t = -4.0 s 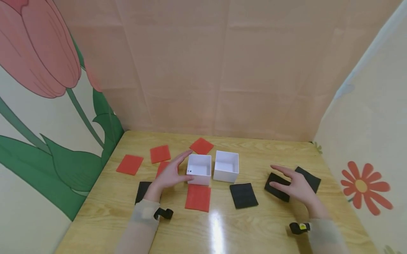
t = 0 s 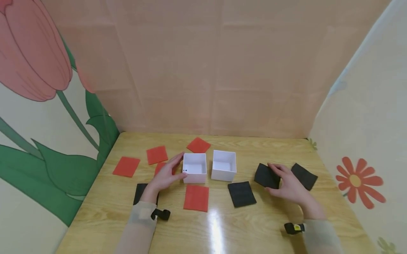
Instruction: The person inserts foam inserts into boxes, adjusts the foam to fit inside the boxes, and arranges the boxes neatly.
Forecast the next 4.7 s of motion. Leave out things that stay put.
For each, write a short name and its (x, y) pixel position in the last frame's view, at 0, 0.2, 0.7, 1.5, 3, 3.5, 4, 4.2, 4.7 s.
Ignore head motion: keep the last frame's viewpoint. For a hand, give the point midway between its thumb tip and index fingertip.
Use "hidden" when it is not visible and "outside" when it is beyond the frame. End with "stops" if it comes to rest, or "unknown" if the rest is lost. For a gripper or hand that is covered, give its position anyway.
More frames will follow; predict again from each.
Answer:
black foam square: (268, 176) (264, 174) (253, 168) (219, 165) (195, 163) stops
right hand: (275, 176) (271, 174) (260, 169) (225, 165) (201, 163) (200, 163) (200, 164) (201, 164) (211, 162)

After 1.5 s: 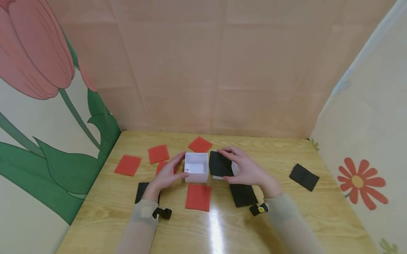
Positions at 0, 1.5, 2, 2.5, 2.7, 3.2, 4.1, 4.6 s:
black foam square: (221, 164) (197, 163) stops
right hand: (227, 165) (202, 163) (202, 163) (202, 164) (203, 163) (212, 161) (211, 163) (209, 165)

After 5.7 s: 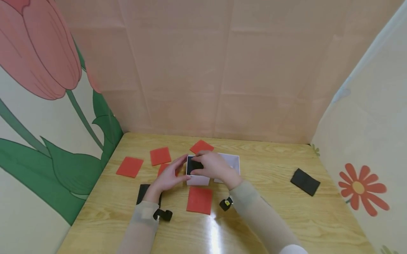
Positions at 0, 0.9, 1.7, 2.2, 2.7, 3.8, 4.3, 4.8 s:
right hand: (199, 168) (197, 168) (200, 168) (211, 170) (210, 171) (214, 160) (236, 163) (250, 183)

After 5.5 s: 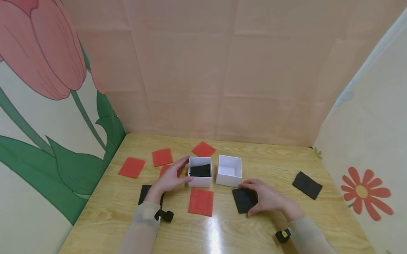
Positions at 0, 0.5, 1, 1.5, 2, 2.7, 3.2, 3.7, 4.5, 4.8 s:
black foam square: (245, 200) (245, 200) (245, 200) (246, 197) (251, 192) (246, 187) (234, 183) (213, 177) (199, 167) (198, 167)
right hand: (250, 200) (250, 202) (250, 201) (251, 198) (257, 192) (254, 188) (244, 185) (220, 178) (204, 167) (202, 166)

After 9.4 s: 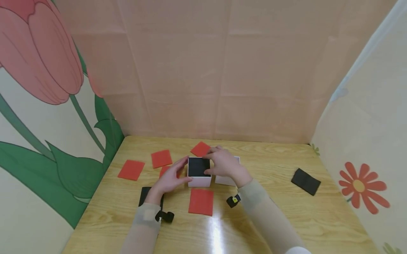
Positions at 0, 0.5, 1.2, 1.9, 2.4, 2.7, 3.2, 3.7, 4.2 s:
right hand: (211, 166) (211, 167) (200, 168) (202, 169) (207, 170) (204, 169) (199, 170) (200, 172) (203, 167)

